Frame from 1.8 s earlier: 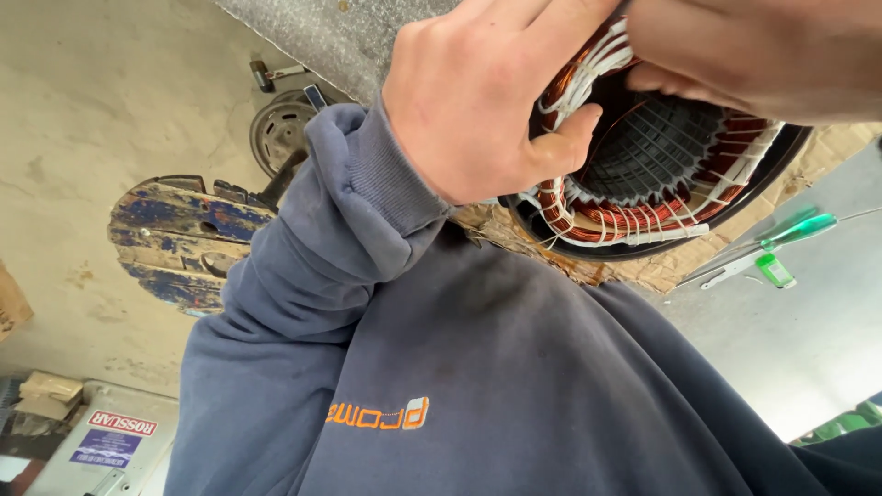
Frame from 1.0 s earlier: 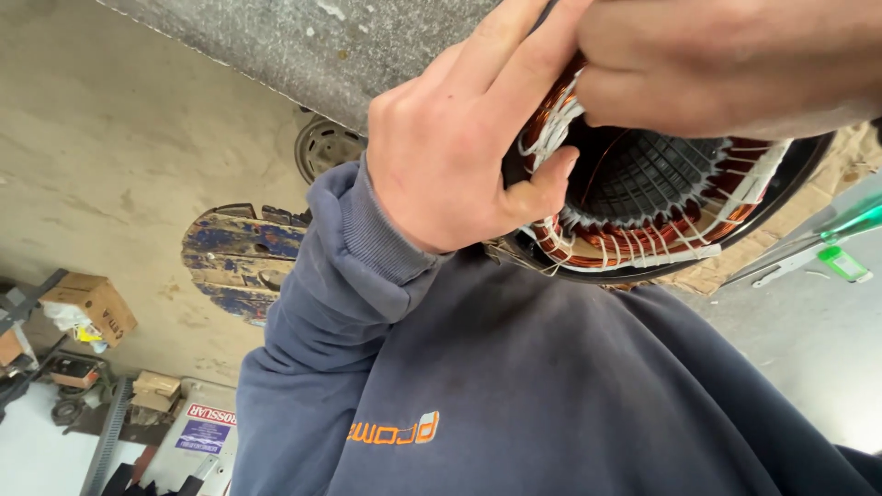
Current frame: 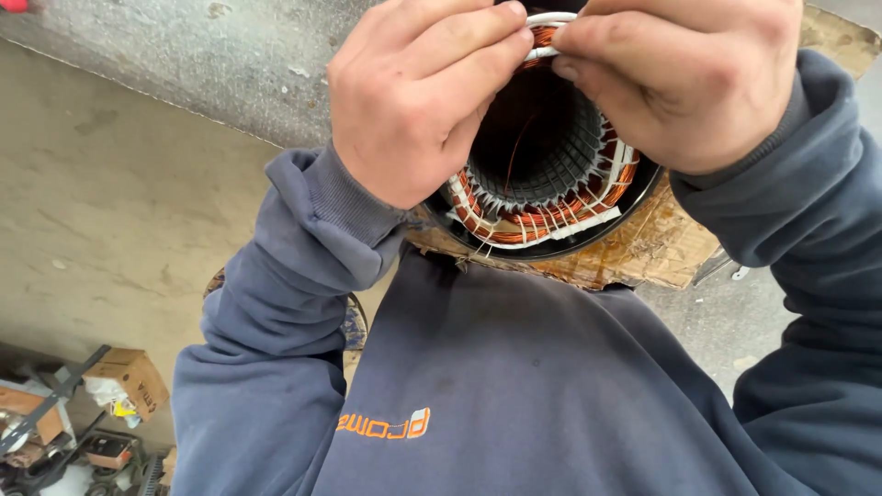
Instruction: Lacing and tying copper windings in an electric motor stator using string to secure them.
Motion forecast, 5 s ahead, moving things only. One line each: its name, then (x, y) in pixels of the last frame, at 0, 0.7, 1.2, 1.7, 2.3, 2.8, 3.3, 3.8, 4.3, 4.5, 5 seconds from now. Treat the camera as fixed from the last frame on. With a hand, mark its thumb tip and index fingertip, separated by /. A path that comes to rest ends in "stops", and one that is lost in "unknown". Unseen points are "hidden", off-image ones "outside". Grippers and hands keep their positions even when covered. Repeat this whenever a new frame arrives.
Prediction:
white lacing string: (485, 248) (485, 248) (485, 248) (485, 248) (546, 213) (571, 214) (573, 182) (590, 188) (576, 223) (614, 263) (608, 292)
small metal cutting pliers: hidden hidden hidden hidden hidden (551, 239) (775, 192) (749, 232) stops
right hand: (613, 66)/(599, 47) (594, 70)/(579, 58) (577, 50)/(555, 35) (657, 123)/(650, 106) (508, 275)/(520, 247) (538, 244)/(534, 238) (737, 216)/(732, 211) (593, 200)/(574, 221) (616, 249)/(588, 280) (648, 328)/(616, 329) (774, 197)/(648, 226)

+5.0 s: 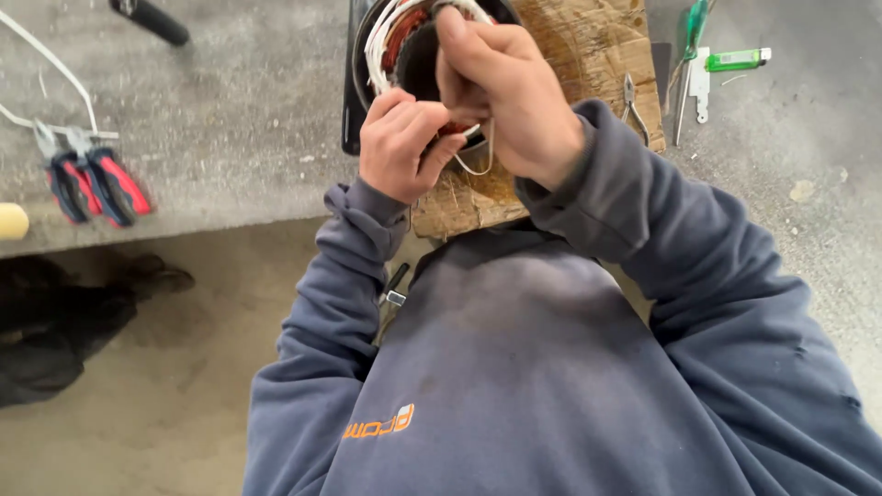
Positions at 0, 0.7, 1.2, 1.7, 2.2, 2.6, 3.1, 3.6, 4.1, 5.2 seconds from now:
white lacing string: (485, 154) (466, 162) (475, 166) (497, 168) (488, 163) (506, 173) (497, 185) (509, 155) (494, 154) (488, 153)
left hand: (455, 120)/(447, 114) (488, 164)/(459, 120) (478, 176)/(460, 133) (472, 148)/(460, 120) (474, 154)/(466, 127) (477, 156)/(470, 125) (477, 162)/(471, 132) (477, 158)/(473, 128) (467, 156)/(463, 125) (465, 156)/(459, 129)
right hand: (463, 17)/(463, 96) (480, 220)/(504, 240) (498, 259)/(516, 258) (529, 270)/(534, 246) (481, 127)/(490, 114) (486, 123)/(503, 120) (486, 123)/(487, 112) (486, 121)/(481, 118) (502, 135)/(495, 84) (480, 106)/(502, 83)

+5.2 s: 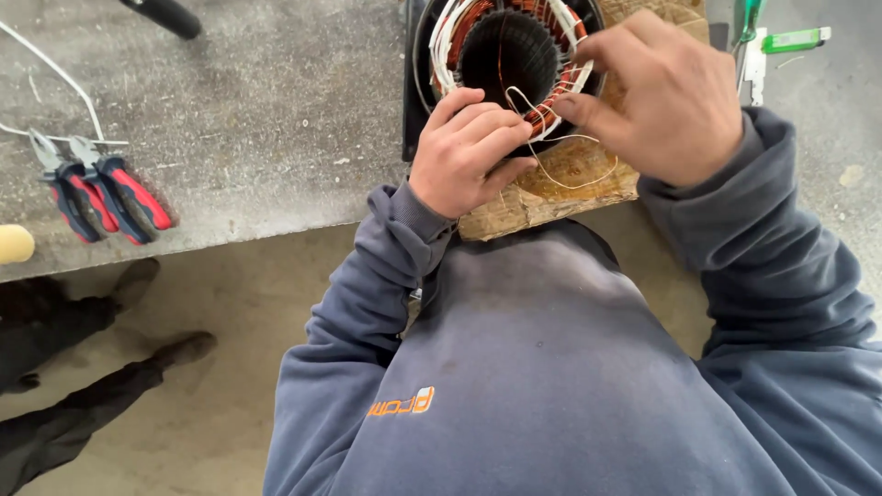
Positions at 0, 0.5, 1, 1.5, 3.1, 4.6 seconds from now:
white lacing string: (565, 158) (570, 161) (537, 164) (537, 163) (529, 101) (578, 59)
left hand: (531, 159)/(526, 129) (531, 158)/(522, 135) (529, 159)/(520, 138) (531, 162)/(519, 142) (527, 150)/(506, 129) (549, 118)/(502, 139)
right hand: (556, 103)/(581, 71) (649, 182)/(639, 182) (484, 107)/(503, 111) (492, 115)/(510, 102) (585, 38)/(598, 88) (553, 43)/(515, 5)

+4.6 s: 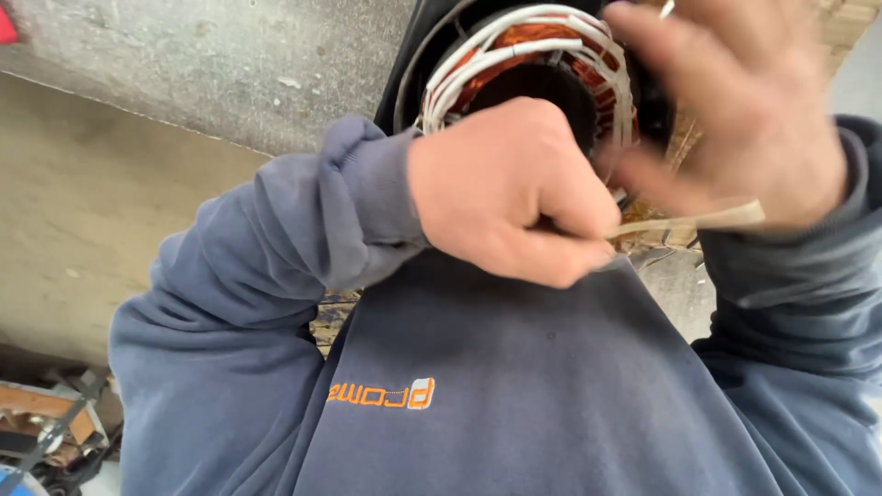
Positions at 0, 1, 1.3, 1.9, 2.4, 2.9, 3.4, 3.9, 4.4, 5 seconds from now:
white lacing string: (675, 223) (682, 209) (676, 284) (656, 270) (664, 272) (666, 288) (651, 275) (607, 285) (518, 248) (513, 243)
left hand: (595, 256)/(528, 229) (634, 205)/(634, 179) (614, 312)/(622, 285) (589, 323)/(559, 304) (579, 332)/(558, 313) (584, 342)/(559, 315) (607, 330)/(570, 300) (562, 290)/(547, 255) (514, 180)/(487, 115) (502, 175)/(480, 132)
right hand: (643, 102)/(644, 18) (530, 130)/(508, 27) (497, 190)/(492, 167) (510, 204)/(499, 186) (532, 218)/(530, 203) (517, 213)/(518, 202) (504, 224)/(497, 194) (503, 217)/(497, 198) (568, 226)/(589, 239) (546, 271)/(572, 257)

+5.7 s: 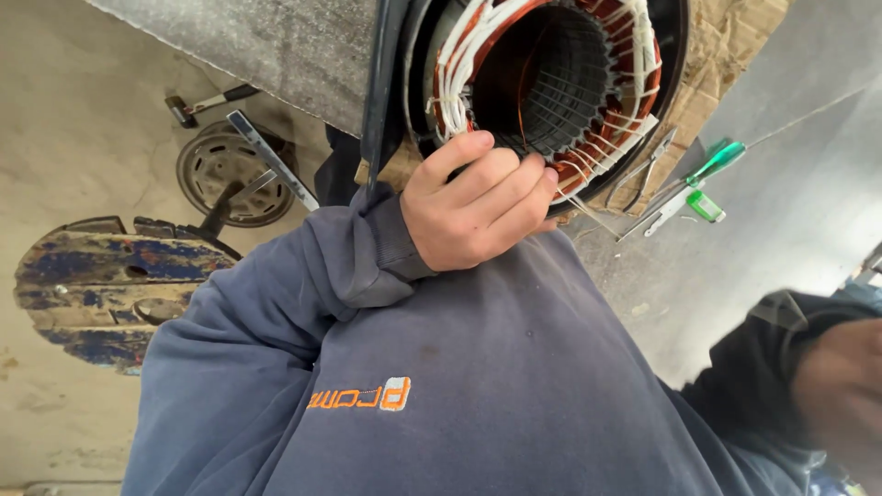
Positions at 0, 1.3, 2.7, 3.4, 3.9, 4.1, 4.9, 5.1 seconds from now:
white lacing string: (595, 218) (587, 229) (651, 277) (765, 185) (751, 339) (700, 298) (674, 319) (665, 289)
left hand: (548, 209)/(543, 176) (559, 210)/(556, 178) (558, 230)/(569, 195) (562, 232)/(564, 192) (571, 199)/(571, 152) (564, 181)/(573, 135) (641, 306)/(604, 277) (630, 292)/(575, 280)
right hand: (705, 305)/(720, 294) (620, 223)/(638, 218) (800, 434)/(712, 384) (827, 254)/(708, 210) outside/(766, 416) (776, 492)/(726, 417) outside/(787, 451) outside/(847, 312)

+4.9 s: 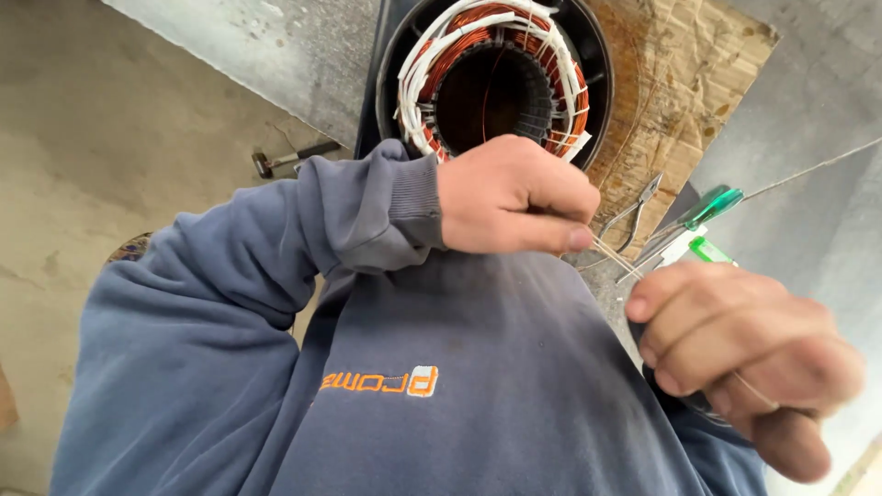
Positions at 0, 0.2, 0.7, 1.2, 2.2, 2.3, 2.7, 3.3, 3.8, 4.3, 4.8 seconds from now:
white lacing string: (616, 256) (607, 229) (604, 217) (512, 248) (527, 170) (526, 169) (518, 157) (531, 175) (538, 188) (541, 197) (538, 215)
left hand: (587, 248)/(556, 229) (576, 234)/(529, 229) (574, 239)/(539, 229) (534, 197)/(527, 160) (494, 193)/(487, 139) (496, 192)/(487, 136) (480, 160)/(497, 130) (483, 176)/(488, 127) (488, 180)/(498, 127) (490, 179)/(506, 125) (492, 180)/(515, 133)
right hand: (823, 455)/(734, 389) (829, 344)/(783, 268) (595, 260)/(645, 181) (721, 223)/(625, 260) (645, 283)/(590, 300) (628, 278)/(583, 295) (593, 258)/(566, 276) (632, 260)/(587, 283) (631, 295)/(590, 309) (643, 310)/(594, 312) (647, 297)/(603, 316)

